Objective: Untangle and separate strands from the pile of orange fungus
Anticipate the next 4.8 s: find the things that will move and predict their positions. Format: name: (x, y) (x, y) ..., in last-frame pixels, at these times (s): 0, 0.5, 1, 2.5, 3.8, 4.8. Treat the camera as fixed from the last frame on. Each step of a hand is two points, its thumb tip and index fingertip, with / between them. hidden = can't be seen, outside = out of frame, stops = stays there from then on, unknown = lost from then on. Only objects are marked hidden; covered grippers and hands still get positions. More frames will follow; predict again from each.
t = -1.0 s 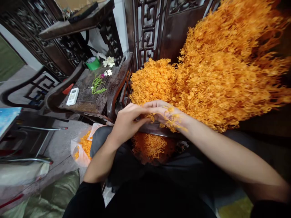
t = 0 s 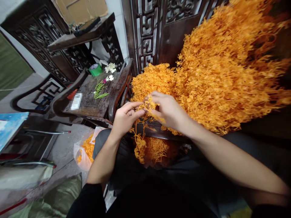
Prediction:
orange branching fungus sprig: (142, 127) (149, 122) (121, 113) (143, 130) (136, 123) (162, 121)
left hand: (144, 111)/(142, 105) (140, 103)/(139, 109) (122, 95)/(119, 103) (158, 108)/(147, 121) (111, 85)/(118, 95) (141, 110)/(142, 94)
right hand: (145, 108)/(149, 110) (140, 108)/(142, 106) (165, 93)/(162, 96) (155, 111)/(154, 111) (150, 112)/(148, 116) (171, 110)/(179, 115)

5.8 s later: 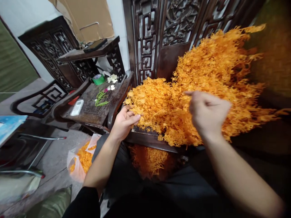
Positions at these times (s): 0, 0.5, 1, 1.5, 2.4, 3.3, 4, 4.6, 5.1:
orange branching fungus sprig: (135, 109) (149, 120) (151, 123) (141, 118) (146, 116) (145, 125) (148, 127) (146, 121) (152, 123)
left hand: (141, 115)/(135, 107) (151, 117)/(149, 113) (155, 126)/(143, 124) (138, 110)/(135, 108) (145, 116)/(142, 115) (150, 114)/(145, 121) (151, 117)/(143, 125) (148, 112)/(143, 120) (154, 124)/(144, 132)

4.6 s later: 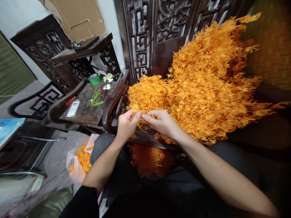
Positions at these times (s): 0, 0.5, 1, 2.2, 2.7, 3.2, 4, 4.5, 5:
orange branching fungus sprig: (139, 120) (144, 122) (146, 127) (157, 178) hidden hidden hidden hidden hidden
left hand: (141, 111)/(137, 119) (147, 123)/(137, 132) (151, 131)/(140, 142) (149, 183)/(152, 186) (172, 155)/(171, 148) (179, 128)/(176, 129) (197, 109)/(191, 95) (202, 116)/(186, 89) (199, 117)/(187, 107)
right hand: (140, 118)/(150, 127) (152, 115)/(147, 110) (155, 104)/(161, 114) (144, 83)/(145, 82) (192, 105)/(197, 87) (196, 136)/(196, 131) (201, 90)/(204, 84) (237, 54)/(244, 59) (213, 80)/(214, 87)

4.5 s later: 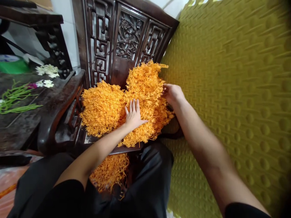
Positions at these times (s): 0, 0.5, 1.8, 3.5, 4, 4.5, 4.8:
orange branching fungus sprig: hidden hidden hidden (160, 108) (164, 107) (290, 202) (211, 184)
left hand: (148, 120)/(139, 100) (146, 121)/(138, 114) (149, 108)/(141, 96) (144, 113)/(138, 94) (143, 112)/(141, 106) (140, 119)/(137, 109) (136, 109)/(130, 110)
right hand: (161, 84)/(164, 87) (154, 96)/(154, 101) (149, 107)/(149, 107) (169, 90)/(169, 97) (181, 113)/(178, 118) unknown

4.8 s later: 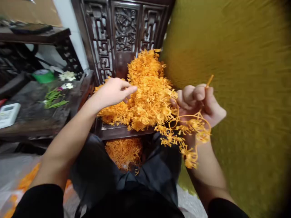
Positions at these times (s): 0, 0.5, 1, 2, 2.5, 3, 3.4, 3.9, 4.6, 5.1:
orange branching fungus sprig: (186, 130) (119, 119) (118, 123) (123, 126) (112, 122) (117, 124) (122, 117) (118, 133) (117, 125) (113, 130)
left hand: (133, 91)/(130, 94) (121, 108)/(119, 104) (118, 113)/(116, 113) (127, 118)/(122, 118) (114, 107)/(106, 114) (120, 113)/(111, 121) (126, 119)/(117, 125) (128, 121)/(118, 125) (126, 121)/(121, 122) (123, 119)/(117, 118)
right hand: (209, 86)/(199, 103) (135, 110)/(129, 120) (122, 113)/(121, 110) (131, 110)/(132, 111) (126, 117)/(127, 115) (137, 104)/(137, 105) (129, 109)/(124, 109) (141, 97)/(139, 106) (120, 114)/(120, 117) (140, 101)/(139, 106)

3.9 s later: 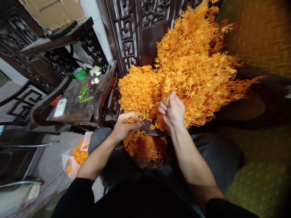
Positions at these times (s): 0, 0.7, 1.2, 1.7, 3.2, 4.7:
orange branching fungus sprig: (133, 136) (135, 126) (129, 131) (143, 118) (137, 136) (140, 120)
left hand: (146, 124)/(134, 127) (146, 122)/(139, 121) (141, 119)/(135, 116) (144, 115)/(145, 120) (139, 133)/(147, 133) (137, 118)/(131, 115)
right hand: (170, 90)/(165, 102) (138, 113)/(138, 116) (165, 99)/(165, 104) (151, 105)/(150, 107) (170, 110)/(162, 110) (159, 98)/(158, 100)

